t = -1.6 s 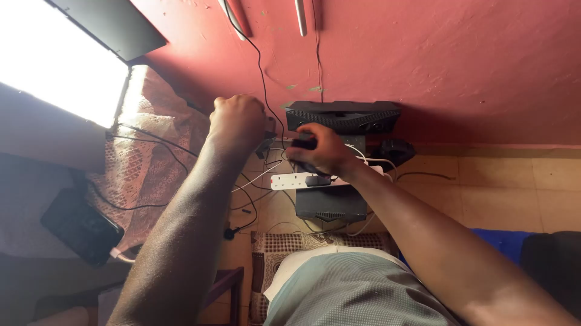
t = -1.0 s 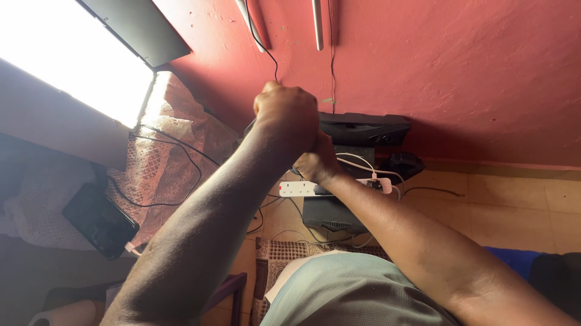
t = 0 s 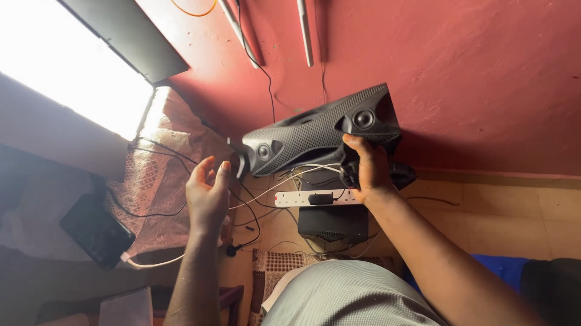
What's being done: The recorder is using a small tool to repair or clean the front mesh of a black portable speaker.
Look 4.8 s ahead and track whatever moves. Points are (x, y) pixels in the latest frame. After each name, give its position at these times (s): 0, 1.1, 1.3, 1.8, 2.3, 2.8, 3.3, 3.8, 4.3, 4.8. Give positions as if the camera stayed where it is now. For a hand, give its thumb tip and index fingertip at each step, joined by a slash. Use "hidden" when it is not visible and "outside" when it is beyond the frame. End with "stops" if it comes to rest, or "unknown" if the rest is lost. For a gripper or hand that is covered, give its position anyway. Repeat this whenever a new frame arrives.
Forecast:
long black mesh-front speaker: (313, 133) (297, 181) (295, 191) (304, 184) (309, 184) (306, 182) (302, 184) (308, 186) stops
small black cleaning cloth: (350, 170) (345, 188) (345, 192) (350, 193) (351, 194) (353, 198) (363, 168) (287, 186) (287, 182) (283, 190)
left hand: (228, 164)/(215, 157) (198, 219)/(233, 215) (205, 213)/(246, 211) (221, 209)/(259, 202) (253, 210)/(267, 209) (253, 208)/(266, 204) stops
right hand: (349, 138)/(352, 141) (335, 163)/(334, 170) (333, 166)/(329, 170) (342, 167)/(340, 176) (347, 168)/(346, 178) (345, 165)/(333, 175) (368, 157)/(368, 150) (302, 199)/(288, 185) (294, 193)/(291, 180) (289, 200)/(286, 188)

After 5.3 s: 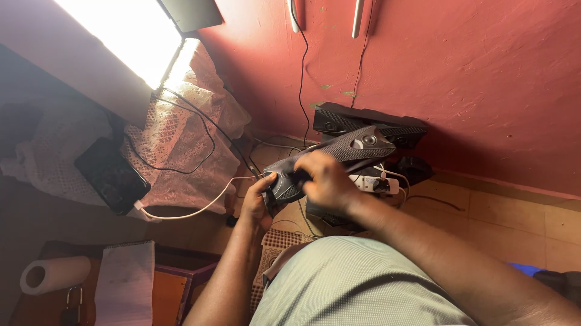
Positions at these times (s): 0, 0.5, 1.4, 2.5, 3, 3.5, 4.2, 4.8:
long black mesh-front speaker: (329, 162) (331, 160) (336, 164) (341, 163) (339, 162) (338, 157) (345, 161) (344, 162)
small black cleaning cloth: (294, 173) (286, 189) (284, 186) (302, 172) (296, 187) (306, 189) (320, 176) (314, 167)
left hand: (271, 175)/(282, 175) (272, 176)/(281, 176) (277, 174)/(287, 175) (280, 170)/(287, 170) (282, 170)/(288, 171) (280, 168)/(287, 169) (287, 169)/(292, 172) (286, 169)/(292, 172)
right hand: (309, 180)/(299, 167) (303, 194)/(293, 181) (295, 188)/(289, 174) (313, 175)/(299, 161) (311, 191)/(299, 179) (312, 193)/(295, 182) (321, 182)/(313, 169) (316, 169)/(312, 163)

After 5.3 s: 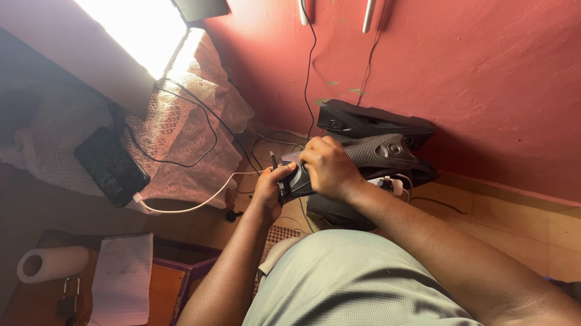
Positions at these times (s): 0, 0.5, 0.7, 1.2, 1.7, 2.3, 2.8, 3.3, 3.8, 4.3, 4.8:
right hand: (310, 164)/(304, 162) (315, 168)/(310, 169) (310, 161)/(305, 162) (308, 171)/(303, 170) (321, 166)/(314, 167) (307, 168)/(302, 169) (316, 170)/(310, 171) (318, 163)/(312, 163) (311, 168)/(308, 168) (322, 164)/(317, 164) (311, 182)/(305, 178)

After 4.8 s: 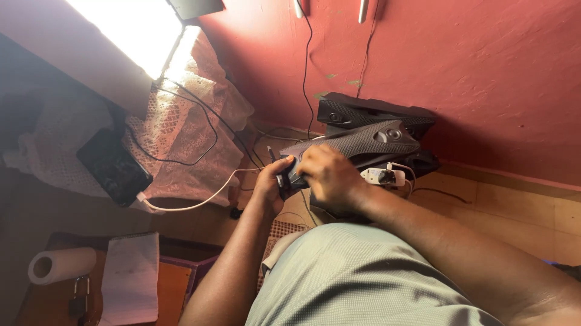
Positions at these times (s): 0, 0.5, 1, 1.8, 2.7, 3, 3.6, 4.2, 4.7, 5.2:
long black mesh-front speaker: (349, 149) (348, 146) (349, 143) (346, 144) (349, 150) (351, 152) (352, 154) (353, 148) (353, 142) (356, 137)
small black cleaning cloth: (301, 175) (314, 163) (300, 168) (324, 147) (327, 148) (328, 147) (341, 137) (336, 144) (328, 146) (334, 140)
left hand: (287, 156)/(295, 160) (288, 154)/(296, 158) (288, 152)/(296, 156) (285, 153)/(294, 155) (288, 156)/(294, 158) (292, 156)/(297, 161) (290, 156)/(296, 159) (290, 154)/(294, 158) (290, 151)/(300, 154) (293, 149)/(303, 151)
right hand: (309, 177)/(302, 173) (318, 166)/(309, 159) (313, 167)/(302, 164) (331, 149)/(322, 149) (334, 148)/(327, 144) (330, 150)/(329, 146) (334, 145)/(331, 139) (333, 145)/(330, 143) (327, 150)/(327, 144) (335, 141)/(333, 137)

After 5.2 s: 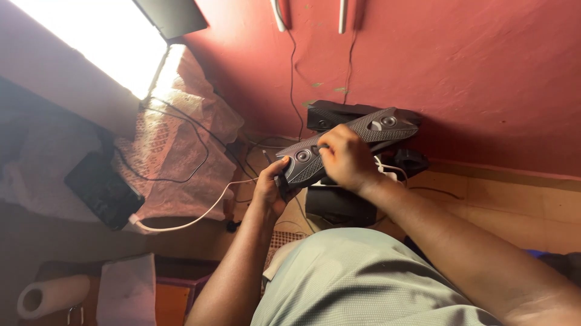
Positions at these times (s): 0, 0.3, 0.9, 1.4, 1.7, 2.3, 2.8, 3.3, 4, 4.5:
long black mesh-front speaker: (344, 142) (344, 142) (345, 142) (344, 143) (342, 142) (337, 141) (339, 151) (342, 151) (345, 156) (347, 160)
small black cleaning cloth: (322, 148) (293, 181) (299, 168) (291, 186) (293, 184) (301, 182) (318, 164) (321, 156) (321, 158) (314, 168)
left hand: (283, 158)/(294, 160) (284, 157)/(294, 161) (286, 156)/(295, 161) (284, 157)/(295, 159) (284, 155)/(294, 159) (278, 155)/(287, 159) (284, 160)/(287, 164) (287, 164)/(279, 162) (287, 164)/(284, 164) (290, 168)/(285, 165)
right hand: (324, 149)/(322, 144) (299, 182)/(294, 176) (303, 170)/(301, 165) (294, 189)/(289, 187) (298, 187)/(294, 183) (305, 182)/(299, 180) (318, 165)/(313, 162) (321, 158)/(320, 153) (317, 161)/(318, 158) (313, 169)/(312, 166)

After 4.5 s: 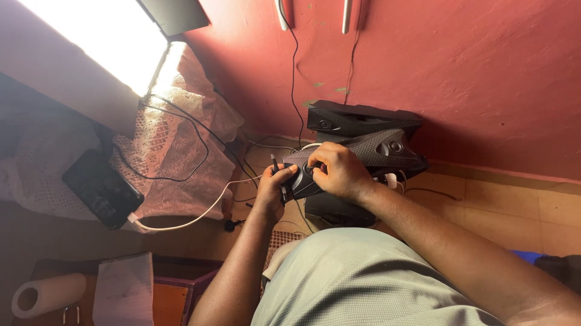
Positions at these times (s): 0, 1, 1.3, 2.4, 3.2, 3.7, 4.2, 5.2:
small black cleaning cloth: (317, 168) (331, 155) (324, 160) (310, 173) (310, 172) (310, 157) (319, 169) (318, 163)
right hand: (316, 169)/(315, 166) (316, 160)/(320, 158) (320, 165)/(317, 161) (308, 175)/(308, 171) (313, 175)/(308, 171) (307, 160)/(308, 157) (316, 175)/(315, 171) (313, 164)/(313, 162)

